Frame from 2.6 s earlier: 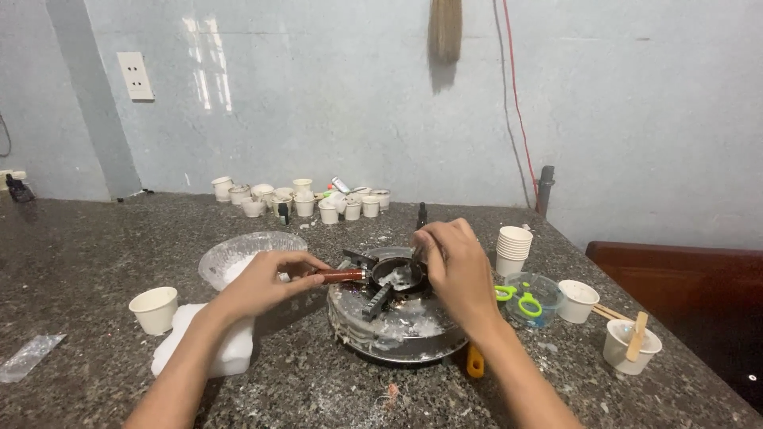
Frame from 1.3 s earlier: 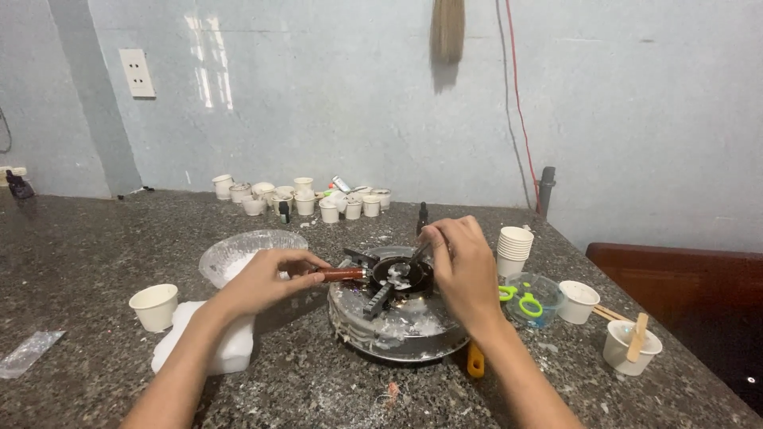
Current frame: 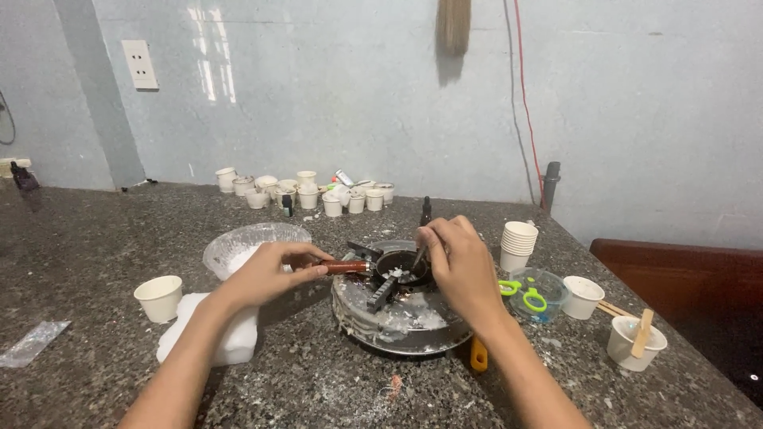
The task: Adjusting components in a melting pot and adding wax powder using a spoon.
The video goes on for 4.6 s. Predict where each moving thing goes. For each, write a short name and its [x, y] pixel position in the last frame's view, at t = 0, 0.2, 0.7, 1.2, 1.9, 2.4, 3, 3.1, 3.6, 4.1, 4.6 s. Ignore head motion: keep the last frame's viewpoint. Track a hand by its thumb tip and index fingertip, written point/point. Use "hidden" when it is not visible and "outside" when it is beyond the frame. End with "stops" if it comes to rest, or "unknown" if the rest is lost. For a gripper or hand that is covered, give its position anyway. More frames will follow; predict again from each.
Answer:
right hand: [422, 234]/[423, 252] [434, 223]/[430, 241] [421, 234]/[420, 249] [434, 221]/[427, 236] [425, 229]/[422, 247] [426, 226]/[425, 244] [431, 224]/[427, 240] [433, 223]/[428, 239] [428, 226]/[425, 239] [426, 225]/[423, 240] [422, 233]/[418, 248]

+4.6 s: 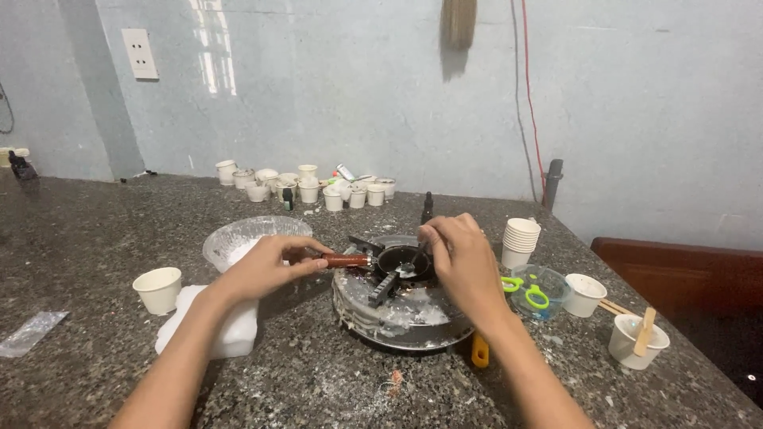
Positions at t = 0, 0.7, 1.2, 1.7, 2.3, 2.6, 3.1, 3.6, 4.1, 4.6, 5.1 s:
right hand: [425, 228]/[420, 243] [422, 228]/[420, 245] [428, 225]/[425, 238] [426, 223]/[424, 240] [424, 222]/[422, 239] [424, 226]/[422, 241] [421, 228]/[418, 245] [424, 229]/[423, 241] [434, 218]/[431, 231] [426, 229]/[425, 241] [429, 225]/[427, 239]

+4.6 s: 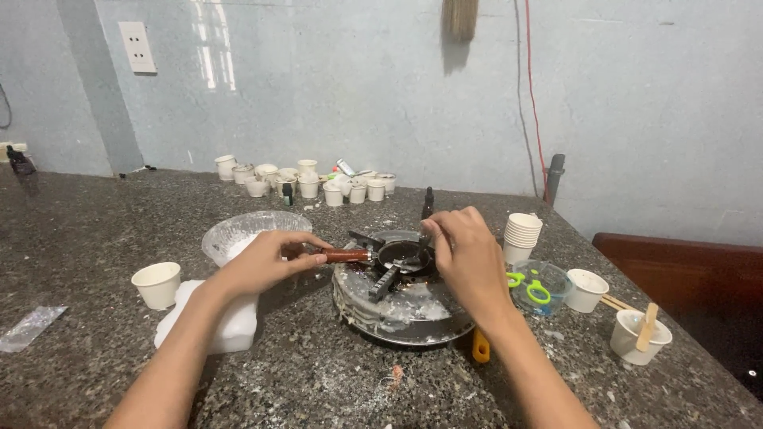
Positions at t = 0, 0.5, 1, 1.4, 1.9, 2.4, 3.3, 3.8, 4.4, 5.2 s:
metal spoon: [423, 247] [423, 245] [421, 246] [421, 244] [421, 248] [419, 249] [442, 226] [427, 243] [428, 243] [422, 243]
right hand: [427, 224]/[426, 236] [430, 220]/[428, 234] [427, 223]/[425, 237] [428, 222]/[428, 231] [424, 225]/[422, 239] [424, 226]/[422, 238] [485, 194]/[468, 210] [436, 217]/[432, 235] [437, 217]/[434, 234] [432, 221]/[427, 230]

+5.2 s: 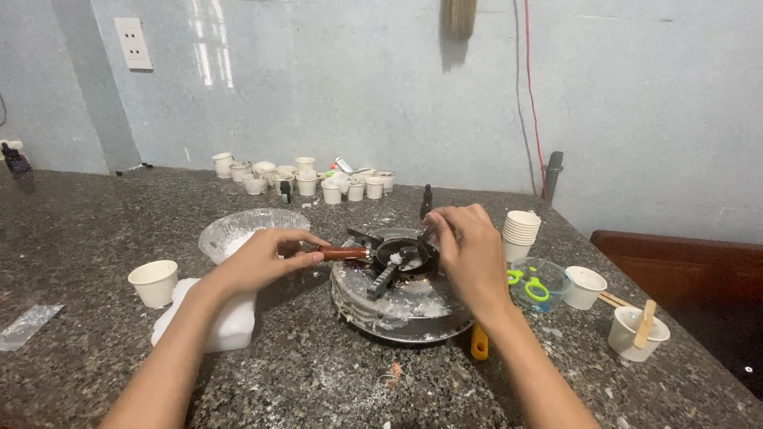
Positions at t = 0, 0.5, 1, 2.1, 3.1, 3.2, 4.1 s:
right hand: [430, 218]/[426, 227] [421, 226]/[417, 234] [419, 224]/[415, 234] [452, 203]/[442, 218] [435, 214]/[425, 229] stops

